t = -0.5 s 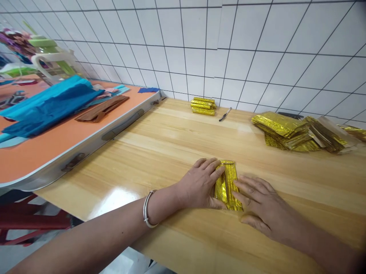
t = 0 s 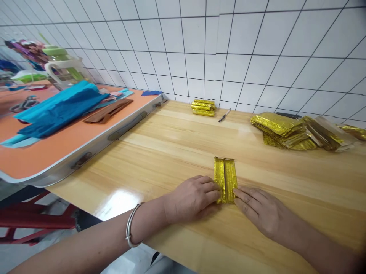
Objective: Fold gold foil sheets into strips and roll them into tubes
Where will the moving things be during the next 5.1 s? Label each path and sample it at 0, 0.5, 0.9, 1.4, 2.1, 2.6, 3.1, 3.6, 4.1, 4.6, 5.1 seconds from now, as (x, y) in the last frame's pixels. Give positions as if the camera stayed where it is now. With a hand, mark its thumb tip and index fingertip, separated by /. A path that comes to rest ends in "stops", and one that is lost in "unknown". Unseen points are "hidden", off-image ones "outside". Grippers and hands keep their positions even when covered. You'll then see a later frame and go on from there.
left hand: (221, 208)/(222, 201) (220, 201)/(224, 199) (222, 201)/(226, 199) (225, 201)/(227, 199) (222, 193)/(222, 196) (223, 194)/(223, 197) (225, 201)/(227, 197) (221, 192)/(218, 195) (220, 192)/(217, 195) (228, 203)/(232, 200) (230, 221)/(232, 210)
right hand: (249, 209)/(235, 202) (244, 200)/(236, 196) (238, 205)/(229, 194) (236, 201)/(229, 198) (234, 191)/(235, 195) (238, 200)/(238, 197) (237, 196)/(233, 198) (236, 191)/(235, 194) (237, 192)/(240, 196) (237, 193)/(238, 193) (246, 192)/(240, 189)

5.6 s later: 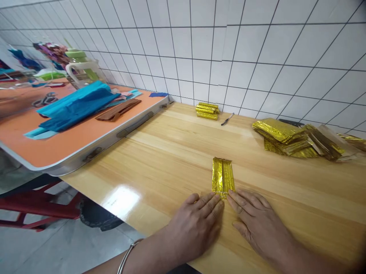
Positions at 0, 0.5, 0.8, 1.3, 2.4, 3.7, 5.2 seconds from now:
gold foil sheet: (223, 178) (223, 178) (227, 180) (237, 206) (216, 200) (221, 187) (223, 186)
left hand: (222, 225)/(228, 204) (221, 223)/(225, 205) (220, 219)/(221, 207) (220, 215)/(217, 211) (207, 184)/(220, 177) (216, 208)/(215, 208) (215, 196)/(210, 198)
right hand: (236, 217)/(227, 198) (238, 218)/(227, 198) (233, 227)/(226, 206) (267, 209)/(252, 195) (234, 210)/(226, 185) (235, 213)/(228, 208) (235, 205)/(236, 203)

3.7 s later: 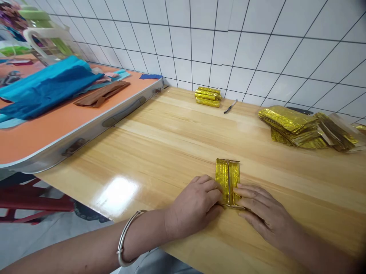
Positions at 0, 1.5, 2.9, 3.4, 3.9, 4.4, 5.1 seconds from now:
gold foil sheet: (228, 183) (230, 181) (227, 183) (227, 183) (226, 183) (227, 183) (218, 184)
left hand: (224, 207)/(222, 207) (222, 193)/(216, 195) (236, 235)/(234, 220) (229, 245)/(231, 220) (224, 251)/(231, 221) (227, 254)/(233, 221) (234, 261)/(245, 239)
right hand: (245, 211)/(236, 205) (243, 202)/(245, 200) (248, 213)/(240, 203) (246, 226)/(235, 208) (251, 228)/(240, 209) (250, 226)/(240, 209) (241, 189)/(234, 173)

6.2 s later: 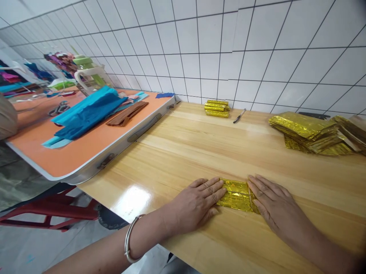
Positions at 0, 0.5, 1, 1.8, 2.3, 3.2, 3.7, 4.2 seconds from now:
left hand: (218, 212)/(229, 192) (216, 199)/(228, 187) (218, 200)/(224, 195) (216, 204)/(217, 205) (218, 205)/(215, 205) (218, 208)/(223, 203) (218, 197)/(221, 201) (216, 193)/(214, 200)
right hand: (257, 201)/(248, 183) (256, 201)/(247, 184) (258, 204)/(252, 197) (274, 216)/(257, 209) (274, 219)/(258, 209) (267, 214)/(259, 210) (264, 208)/(262, 213) (262, 206)/(263, 211)

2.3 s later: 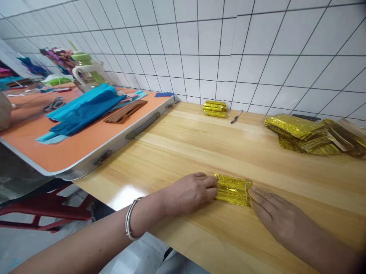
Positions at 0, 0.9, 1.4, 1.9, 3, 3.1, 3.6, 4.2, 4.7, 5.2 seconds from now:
left hand: (215, 199)/(212, 199) (216, 202)/(220, 198) (216, 191)/(218, 196) (213, 189)/(212, 194) (217, 193)/(219, 194) (217, 198)/(219, 198) (216, 195)/(218, 194) (216, 204)/(216, 201) (228, 220)/(230, 198) (217, 212)/(226, 196)
right hand: (268, 211)/(253, 203) (262, 208)/(254, 204) (259, 202)/(257, 207) (257, 201)/(258, 205) (257, 199)/(255, 200) (258, 201)/(251, 200) (259, 203)/(252, 202) (257, 211)/(252, 207) (248, 221)/(241, 199) (255, 222)/(245, 204)

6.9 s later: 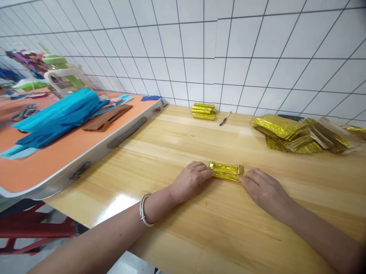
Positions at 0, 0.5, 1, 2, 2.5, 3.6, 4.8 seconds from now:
left hand: (210, 177)/(217, 175) (210, 173)/(214, 172) (210, 175)/(214, 176) (209, 166)/(211, 166) (210, 165)/(211, 164) (207, 179)/(212, 180) (209, 169)/(210, 164)
right hand: (248, 184)/(240, 182) (246, 179)/(240, 178) (246, 184)/(240, 181) (246, 170)/(244, 173) (244, 167)/(242, 169) (248, 185)/(241, 182) (244, 173)/(241, 171)

